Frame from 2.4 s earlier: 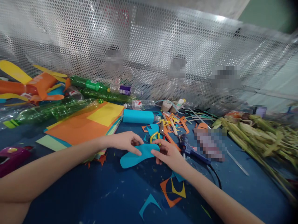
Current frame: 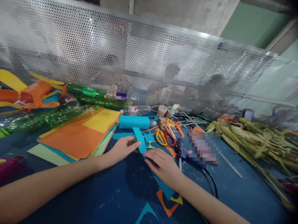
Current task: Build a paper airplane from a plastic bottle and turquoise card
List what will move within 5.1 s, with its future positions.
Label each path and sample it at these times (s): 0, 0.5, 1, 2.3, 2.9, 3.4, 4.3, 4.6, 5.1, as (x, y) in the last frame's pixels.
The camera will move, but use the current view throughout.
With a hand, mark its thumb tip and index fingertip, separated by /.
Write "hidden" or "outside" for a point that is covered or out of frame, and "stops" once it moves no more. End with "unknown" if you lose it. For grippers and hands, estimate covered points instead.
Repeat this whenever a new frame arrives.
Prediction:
long turquoise card strip: (151, 164) (145, 153) (157, 159) (155, 180) (156, 170) (159, 167) (147, 132) (148, 132) (157, 132)
left hand: (142, 144)/(140, 147) (133, 133)/(135, 132) (136, 136)/(138, 135) (143, 156)/(147, 150) (141, 154)/(145, 147) (144, 153)/(144, 143) (147, 172)/(154, 157) stops
right hand: (148, 160)/(142, 156) (150, 156)/(145, 150) (158, 147)/(149, 147) (154, 149)/(151, 152) (147, 157)/(147, 149) (149, 158)/(149, 145) (158, 127)/(160, 126) stops

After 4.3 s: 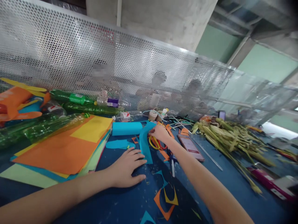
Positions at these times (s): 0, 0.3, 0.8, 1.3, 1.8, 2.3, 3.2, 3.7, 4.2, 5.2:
long turquoise card strip: (144, 141) (146, 140) (151, 138) stops
small orange card piece: hidden hidden hidden (153, 129) (142, 153) (141, 157) (143, 159) (143, 159) (143, 160) (139, 146)
small red card piece: hidden hidden hidden hidden hidden hidden hidden hidden (159, 123) (144, 152)
left hand: (145, 179)/(150, 163) (145, 180)/(151, 163) (145, 180)/(151, 164) (145, 180)/(150, 164) (142, 172)/(147, 160) (138, 159)/(144, 152) (140, 162)/(147, 161) (140, 162)/(146, 161) (139, 162)/(147, 160) (137, 150)/(137, 143)
right hand: (151, 132)/(152, 130) (149, 132)/(150, 129) (150, 133)/(151, 129) (153, 123)/(154, 121) (145, 143)/(146, 145) (147, 145)/(148, 148) (157, 131)/(158, 128) (157, 129)/(158, 126) (161, 121)/(160, 120) (146, 153)/(147, 142)

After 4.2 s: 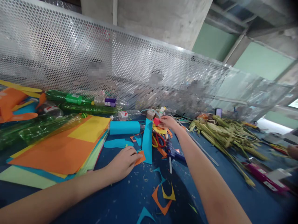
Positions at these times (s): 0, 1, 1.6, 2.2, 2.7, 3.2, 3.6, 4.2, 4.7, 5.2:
small orange card piece: (140, 158) (136, 145) (137, 148) (138, 147) (138, 151) (140, 153) stops
small red card piece: (156, 121) (142, 150) (143, 150) (146, 149) (143, 152) (142, 145) hidden hidden hidden (140, 145)
left hand: (137, 160)/(144, 158) (134, 148)/(135, 142) (138, 154)/(138, 149) (135, 149)/(135, 150) (136, 151)/(135, 147) (136, 153)/(135, 157) (137, 154)/(135, 158) (136, 153)/(136, 151) stops
right hand: (158, 119)/(157, 118) (143, 151)/(144, 140) (143, 151)/(143, 151) (145, 147)/(142, 146) (144, 150)/(139, 151) (141, 154)/(139, 150) (141, 153)/(144, 156) (142, 153)/(140, 151) (141, 155)/(138, 151) (140, 157)/(138, 150)

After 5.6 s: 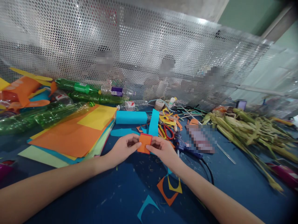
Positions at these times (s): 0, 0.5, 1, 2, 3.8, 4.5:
small orange card piece: (145, 144) (144, 143) (144, 144) (145, 143) (134, 121) (138, 124)
small red card piece: (147, 135) (148, 135) (150, 138) (153, 141) (142, 117) hidden
yellow and red scissors: (165, 131) (165, 131) (165, 131) (165, 131) (155, 147) (154, 147)
left hand: (142, 143)/(143, 142) (143, 147)/(145, 143) (141, 145)/(142, 141) (142, 143)/(143, 146) (132, 122)/(134, 122) (134, 125)/(136, 125)
right hand: (146, 147)/(144, 141) (147, 145)/(147, 143) (149, 142)/(149, 142) (155, 135)/(152, 138) (152, 149)/(150, 156) (149, 150)/(153, 158)

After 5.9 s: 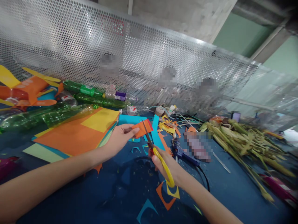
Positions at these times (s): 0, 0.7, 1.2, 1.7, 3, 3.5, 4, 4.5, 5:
small orange card piece: (142, 129) (142, 128) (141, 129) (136, 132) (131, 132) (131, 131) (126, 127) (129, 129) (132, 133)
yellow and red scissors: (155, 151) (155, 151) (154, 150) (156, 148) (163, 137) stops
turquoise card scrap: hidden hidden hidden hidden hidden (146, 137) (142, 136) (154, 127) (159, 124)
left hand: (139, 129)/(140, 131) (139, 129)/(141, 130) (139, 129)/(141, 129) (137, 131)/(138, 132) (131, 131)/(132, 133) (130, 130)/(131, 133) (125, 126)/(128, 127) (128, 128)/(130, 129) (131, 132)/(133, 127)
right hand: (150, 155)/(150, 159) (150, 155)/(154, 161) (149, 154)/(156, 161) (152, 142)/(154, 156) (140, 138)/(142, 135) (153, 130)/(152, 128) (139, 142)/(137, 132) (153, 126)/(153, 125) (162, 122)/(163, 119)

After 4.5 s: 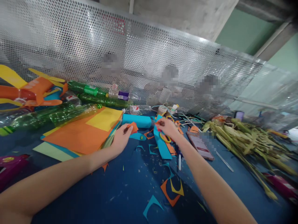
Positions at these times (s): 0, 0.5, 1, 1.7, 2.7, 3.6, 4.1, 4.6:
small orange card piece: (133, 128) (136, 132) (137, 133) (137, 133) (136, 133) (149, 150) (151, 156) (150, 153)
left hand: (132, 127)/(135, 128) (136, 131)/(137, 127) (136, 132)/(138, 129) (136, 133)/(139, 129) (136, 133)/(139, 129) (143, 140)/(146, 139) (151, 163)/(152, 159) (150, 160)/(150, 152)
right hand: (156, 125)/(156, 124) (166, 121)/(166, 118) (160, 126)/(159, 124) (164, 118)/(167, 113) (157, 120)/(158, 117) (151, 152)/(151, 146) (154, 151)/(147, 146) (154, 149)/(149, 146)

